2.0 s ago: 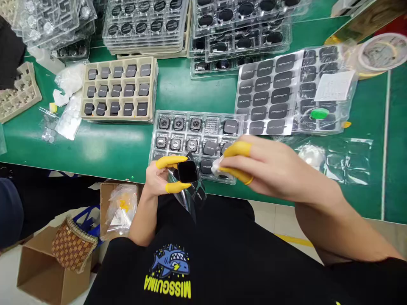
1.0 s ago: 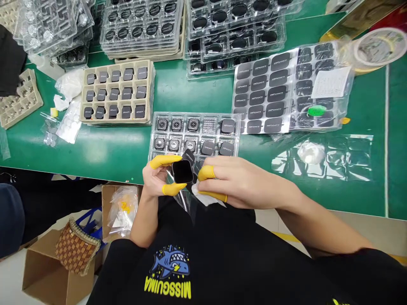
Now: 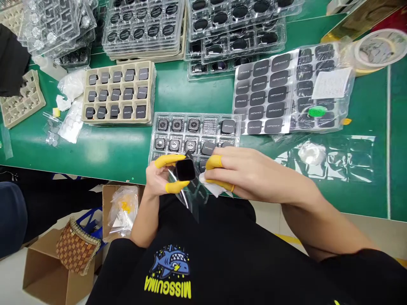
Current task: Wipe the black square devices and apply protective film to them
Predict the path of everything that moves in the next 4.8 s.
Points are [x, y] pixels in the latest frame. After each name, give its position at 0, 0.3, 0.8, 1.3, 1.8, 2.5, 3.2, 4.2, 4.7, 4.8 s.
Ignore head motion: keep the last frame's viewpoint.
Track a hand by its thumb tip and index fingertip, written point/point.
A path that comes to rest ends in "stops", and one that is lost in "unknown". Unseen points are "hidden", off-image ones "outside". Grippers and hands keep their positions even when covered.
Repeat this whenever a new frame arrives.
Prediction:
white wiping cloth: [212, 185] [217, 165] [200, 178] [207, 151] [198, 175] [219, 163] [208, 167] [219, 168] [192, 183] [189, 181]
clear backing sheet with black films: [193, 196] [196, 196] [197, 199] [198, 193] [199, 200] [193, 197] [199, 197] [199, 201] [199, 208] [198, 208]
left hand: [192, 185]/[183, 157] [192, 185]/[184, 159] [196, 190]/[190, 160] [192, 179]/[184, 155] [196, 187]/[191, 158] [192, 182]/[183, 155] [194, 186]/[186, 158] [193, 194]/[185, 162] [195, 200]/[192, 165] [196, 198]/[193, 164]
right hand: [210, 176]/[203, 180] [222, 165]/[217, 166] [207, 180]/[197, 180] [213, 151]/[208, 154] [202, 180]/[196, 181] [222, 162]/[218, 164] [210, 165]/[208, 167] [224, 171]/[219, 171] [199, 187]/[193, 190] [195, 184]/[189, 188]

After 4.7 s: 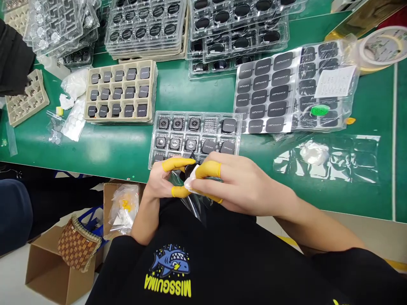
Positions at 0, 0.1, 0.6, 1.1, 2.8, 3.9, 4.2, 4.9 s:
black square device: [189, 171] [188, 171] [186, 169] hidden [195, 168] [197, 167] [198, 165] [207, 164]
white wiping cloth: [191, 180] [188, 178] [215, 149] [187, 174] [333, 162] [267, 158] [256, 163] [234, 157]
clear backing sheet with black films: [198, 205] [197, 205] [191, 196] [195, 203] [203, 193] [206, 192] [207, 191] [216, 190]
left hand: [194, 197]/[191, 163] [195, 195]/[192, 162] [191, 184]/[184, 156] [198, 194]/[195, 163] [199, 182]/[192, 153] [203, 180]/[198, 155] [202, 178]/[196, 152] [212, 178]/[207, 153]
right hand: [198, 184]/[192, 187] [194, 181]/[188, 185] [219, 145]/[214, 146] [192, 180]/[189, 180] [339, 160]/[350, 162] [274, 151]/[276, 153] [261, 158]/[262, 156] [241, 159]/[229, 147]

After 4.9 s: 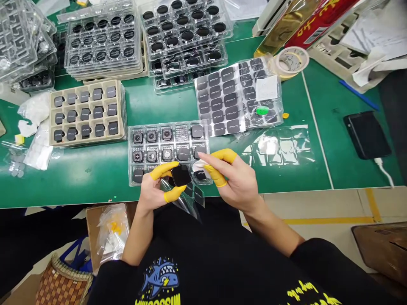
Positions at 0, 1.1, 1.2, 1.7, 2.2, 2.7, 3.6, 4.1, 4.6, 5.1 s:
black square device: [181, 175] [171, 181] [171, 180] [168, 181] [171, 180] [170, 181] [170, 178] [173, 179] [176, 180] [172, 181]
white wiping cloth: [200, 166] [182, 178] [170, 181] [191, 175] [178, 187] [203, 159] [194, 160] [188, 181] [178, 191] [270, 157]
clear backing sheet with black films: [191, 199] [180, 203] [180, 206] [175, 207] [178, 207] [176, 204] [179, 204] [183, 205] [186, 212] [181, 205]
left hand: [187, 188]/[178, 165] [178, 197]/[169, 168] [178, 196]/[170, 167] [175, 197]/[162, 168] [177, 197]/[167, 168] [175, 195]/[167, 168] [176, 192]/[168, 167] [179, 194]/[172, 167] [182, 196]/[176, 169] [178, 197]/[167, 169]
right hand: [207, 166]/[194, 158] [191, 177]/[184, 179] [181, 180]/[174, 182] [203, 173]/[196, 179] [193, 186]/[182, 189] [208, 160]/[202, 161] [204, 159]/[197, 159] [196, 178]/[189, 179] [190, 188]/[180, 195] [274, 158]/[270, 152]

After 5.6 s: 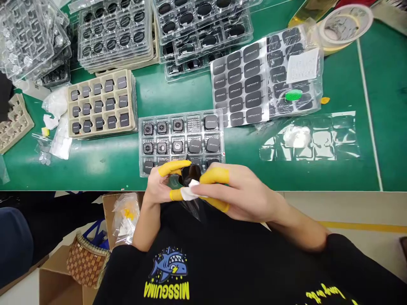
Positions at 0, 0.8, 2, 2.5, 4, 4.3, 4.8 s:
black square device: [190, 175] [183, 170] [175, 190] [181, 172] [186, 177] [179, 171] [184, 169]
white wiping cloth: [189, 191] [305, 142] [281, 139] stops
clear backing sheet with black films: [196, 206] [195, 193] [204, 172] [194, 168] [197, 170] [193, 176] [195, 180]
black protective film piece: hidden hidden [228, 165] [211, 161] [208, 162] [206, 168] [191, 164]
left hand: [193, 194]/[187, 163] [190, 184]/[181, 157] [178, 205]/[174, 175] [186, 183]/[176, 159] [190, 186]/[179, 166] [183, 181]/[172, 160] [189, 181]/[181, 157]
right hand: [202, 190]/[190, 193] [313, 143]/[316, 137] [205, 168]/[201, 162] [203, 175]/[206, 157] [212, 157]/[207, 161] [217, 161]/[207, 173] [197, 162]/[203, 167]

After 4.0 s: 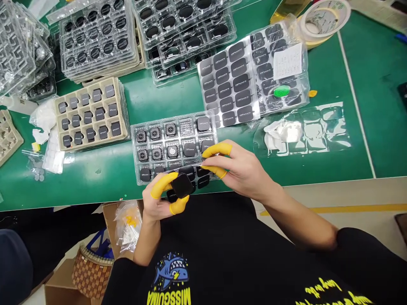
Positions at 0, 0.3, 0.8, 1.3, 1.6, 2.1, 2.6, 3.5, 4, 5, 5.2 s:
black square device: [182, 186] [174, 179] [181, 177] [180, 180] [180, 181] [180, 182] [179, 182] [183, 179] [182, 171] hidden hidden
clear backing sheet with black films: [193, 178] [189, 184] [192, 188] [189, 191] [189, 191] [190, 192] [189, 191] [191, 200] [190, 193] [171, 192] [169, 192]
black protective film piece: [203, 168] [202, 174] [188, 175] [181, 180] [180, 181] [179, 182] [179, 182] [183, 178] [182, 170] hidden hidden
left hand: [187, 195]/[174, 176] [179, 189]/[166, 169] [186, 189]/[176, 166] [187, 195]/[173, 169] [185, 197]/[172, 170] [184, 198]/[173, 170] [185, 199]/[173, 171] [186, 197]/[179, 170] [184, 186]/[179, 165] [158, 186]/[154, 173] [156, 187]/[151, 172]
right hand: [206, 163]/[202, 167] [212, 167]/[203, 180] [190, 175]/[197, 178] [176, 177]/[181, 180] [176, 177]/[181, 181] [176, 177]/[181, 183] [177, 178]/[180, 182] [170, 183]/[185, 176] [168, 180]/[177, 173] [171, 128]/[170, 119] [169, 142]/[170, 137]

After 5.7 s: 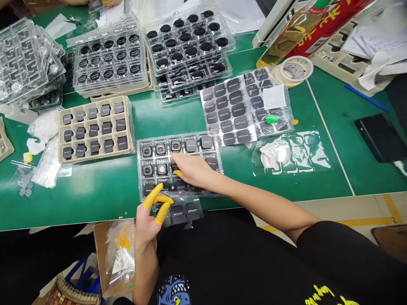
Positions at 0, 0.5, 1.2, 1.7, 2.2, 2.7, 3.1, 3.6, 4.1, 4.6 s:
black square device: [177, 167] [171, 197] [175, 200] [176, 202] [160, 206] [176, 200] [176, 199] [185, 198] [187, 202] [185, 205]
white wiping cloth: [269, 156] [269, 156] [269, 156] [269, 156] [269, 156] [269, 156] [276, 153] [254, 167] [184, 213] [197, 214]
clear backing sheet with black films: [181, 212] [194, 229] [195, 225] [192, 226] [189, 228] [203, 224] [202, 221] [209, 225] [206, 238] [203, 238]
left hand: [169, 203]/[165, 187] [172, 219]/[168, 199] [185, 211]/[174, 187] [186, 210]/[176, 192] [171, 217]/[154, 194] [186, 212]/[169, 189] [187, 208]/[171, 186] [196, 217]/[183, 185] [194, 217]/[188, 190] [195, 230]/[187, 192]
right hand: [180, 168]/[175, 165] [166, 206]/[163, 192] [174, 200]/[171, 195] [177, 197]/[176, 203] [289, 158]/[292, 156] [297, 150]/[295, 150] [271, 156]/[276, 148] [252, 175]/[257, 172] [201, 219]/[181, 222] [214, 214]/[197, 221]

